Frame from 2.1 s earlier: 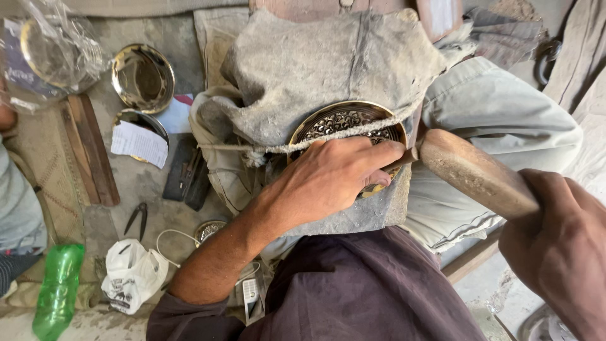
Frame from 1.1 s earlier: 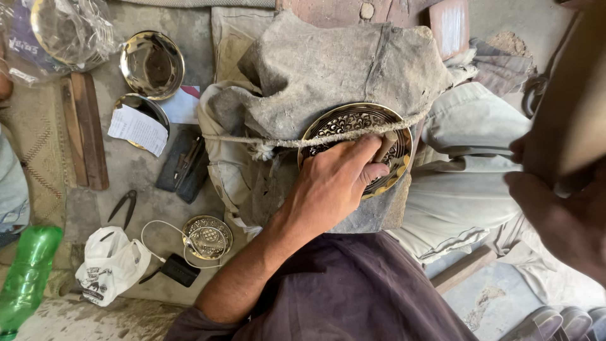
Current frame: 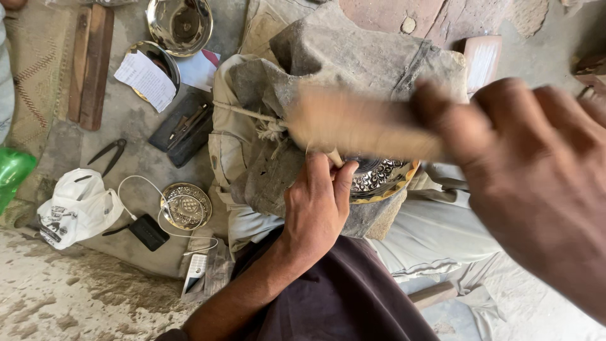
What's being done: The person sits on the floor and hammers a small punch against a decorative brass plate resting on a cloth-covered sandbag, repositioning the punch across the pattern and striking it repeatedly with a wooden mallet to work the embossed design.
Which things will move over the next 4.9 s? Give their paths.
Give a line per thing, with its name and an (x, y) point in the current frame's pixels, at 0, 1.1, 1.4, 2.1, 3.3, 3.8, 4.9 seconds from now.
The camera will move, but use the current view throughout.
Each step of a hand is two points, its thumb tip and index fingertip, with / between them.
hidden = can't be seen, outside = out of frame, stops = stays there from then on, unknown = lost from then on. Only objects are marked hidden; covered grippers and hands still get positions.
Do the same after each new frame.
wooden mallet stick: (407, 131) (431, 108) (421, 137) (430, 140) (441, 133) (447, 119) (469, 106)
small metal punch: (335, 158) (342, 158) (345, 170) hidden (349, 160) (351, 158) (362, 154)
left hand: (356, 165)/(338, 158) (363, 170)/(344, 162) (363, 171)/(344, 155) (365, 173)/(348, 166) (366, 170)/(348, 170) (365, 171)/(352, 159) (373, 170)/(360, 161)
right hand: (454, 131)/(430, 83) (487, 121)/(466, 78) (483, 131)/(453, 96) (487, 142)/(462, 112) (515, 126)/(473, 89) (516, 139)/(494, 91) (531, 150)/(503, 90)

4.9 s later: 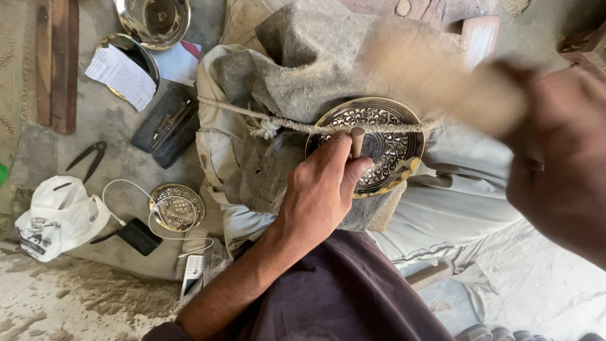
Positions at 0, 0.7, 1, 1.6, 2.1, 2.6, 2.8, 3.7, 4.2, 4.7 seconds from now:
wooden mallet stick: (464, 90) (507, 116) (496, 102) (488, 109) (532, 101) (525, 114) (503, 116) (495, 119) (490, 92) (491, 114)
small metal punch: (356, 144) (313, 146) (366, 146) (361, 146) (363, 145) (364, 146) (365, 146) (357, 139) (360, 137) (367, 139)
left hand: (368, 160)/(355, 152) (340, 164)/(325, 157) (369, 170)/(358, 149) (363, 172)/(352, 150) (363, 173)/(354, 148) (363, 173)/(353, 150) (362, 174)/(354, 151) (365, 165)/(351, 148) (362, 165)/(353, 141) (366, 168)/(359, 143)
right hand: (526, 132)/(498, 72) (532, 155)/(537, 98) (514, 140)/(527, 101) (467, 151)/(503, 121) (478, 144)/(507, 126) (472, 156)/(497, 145) (470, 158)/(502, 129) (513, 169)/(529, 99) (510, 163)/(517, 109) (514, 161)/(518, 109)

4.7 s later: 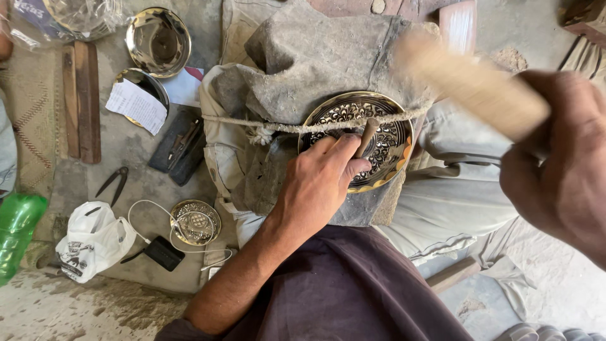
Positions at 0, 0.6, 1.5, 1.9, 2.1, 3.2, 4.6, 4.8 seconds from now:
wooden mallet stick: (488, 97) (459, 128) (478, 102) (491, 97) (509, 90) (500, 78) (460, 135) (469, 134)
right hand: (520, 141)/(515, 88) (512, 131)/(504, 95) (527, 123)/(518, 74) (517, 132)/(513, 78) (516, 131)/(495, 96) (512, 133)/(510, 99) (515, 147)/(504, 111) (518, 156)/(508, 117)

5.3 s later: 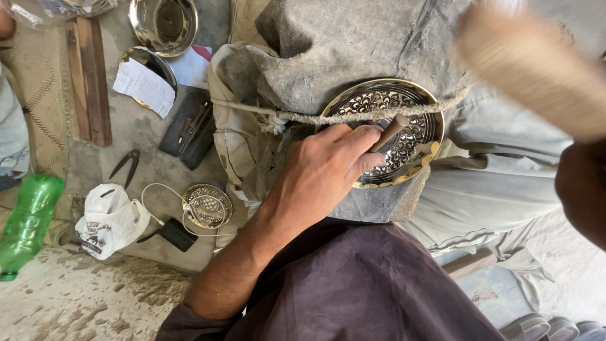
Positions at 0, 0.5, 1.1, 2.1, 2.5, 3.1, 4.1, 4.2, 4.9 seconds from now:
wooden mallet stick: (544, 81) (496, 138) (568, 229) outside (573, 80) (597, 124) (581, 111) outside (449, 75)
small metal punch: (388, 134) (390, 137) (253, 126) (324, 94) (346, 100) (342, 108) (339, 110) (332, 106) (327, 120)
left hand: (383, 161)/(377, 132) (379, 166)/(375, 139) (284, 138)/(278, 130) (332, 102)/(326, 97) (347, 104)/(336, 99) (344, 113)/(335, 108) (339, 111)/(331, 110) (336, 106)/(330, 105) (346, 135)/(322, 105)
right hand: (558, 143)/(551, 99) (551, 164)/(546, 121) (516, 224)/(563, 229) outside (539, 60)/(531, 73) outside/(580, 94) (529, 81)/(592, 46) (561, 108)/outside (382, 143)/(473, 90)

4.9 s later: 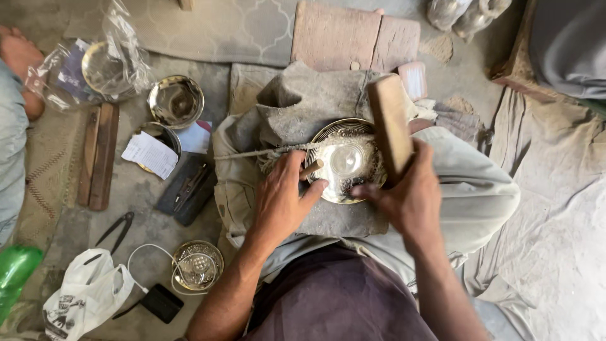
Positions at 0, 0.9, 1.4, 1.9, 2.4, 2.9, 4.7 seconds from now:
wooden mallet stick: (394, 133) (500, 195) (453, 214) (508, 203) (453, 217) (497, 211) (479, 175)
small metal punch: (310, 170) (374, 179) (379, 191) (373, 191) (369, 191) (373, 182) (378, 175)
left hand: (325, 181)/(305, 160) (374, 199)/(373, 175) (368, 214)/(371, 191) (365, 211)/(372, 189) (360, 213)/(366, 189) (368, 199)/(372, 179) (374, 195)/(379, 178)
right hand: (355, 186)/(412, 141) (460, 237)/(481, 219) (478, 233)/(474, 210) (458, 230)/(448, 222) (471, 246)/(478, 220) (461, 238)/(479, 216) (464, 218)/(469, 199)

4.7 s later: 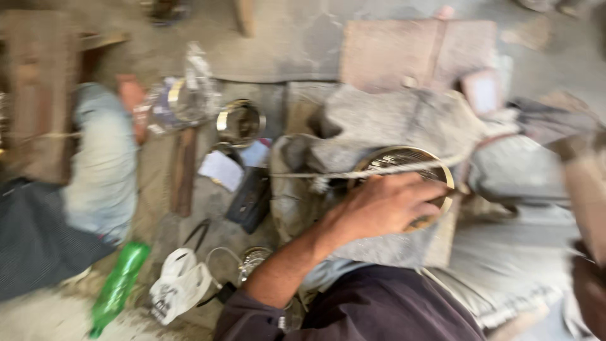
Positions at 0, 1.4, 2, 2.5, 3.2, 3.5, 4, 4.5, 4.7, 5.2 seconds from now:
wooden mallet stick: (587, 194) outside (555, 155) (557, 161) (559, 169) (509, 201) (539, 213) (543, 171) (559, 178) (588, 250)
small metal punch: (443, 192) (419, 183) (424, 188) (417, 190) (404, 185) (401, 184) (402, 172) (403, 148) (356, 171) (360, 173)
left hand: (437, 213)/(443, 195) (425, 207)/(418, 185) (425, 209)/(418, 185) (423, 210)/(414, 187) (409, 202)/(404, 181) (406, 199)/(402, 179) (406, 188)/(401, 171) (408, 164)/(396, 153) (375, 169)/(369, 160) (381, 180)/(368, 178)
right hand: (564, 248)/(572, 223) (575, 238)/(600, 213) (570, 225)/(590, 194) unknown

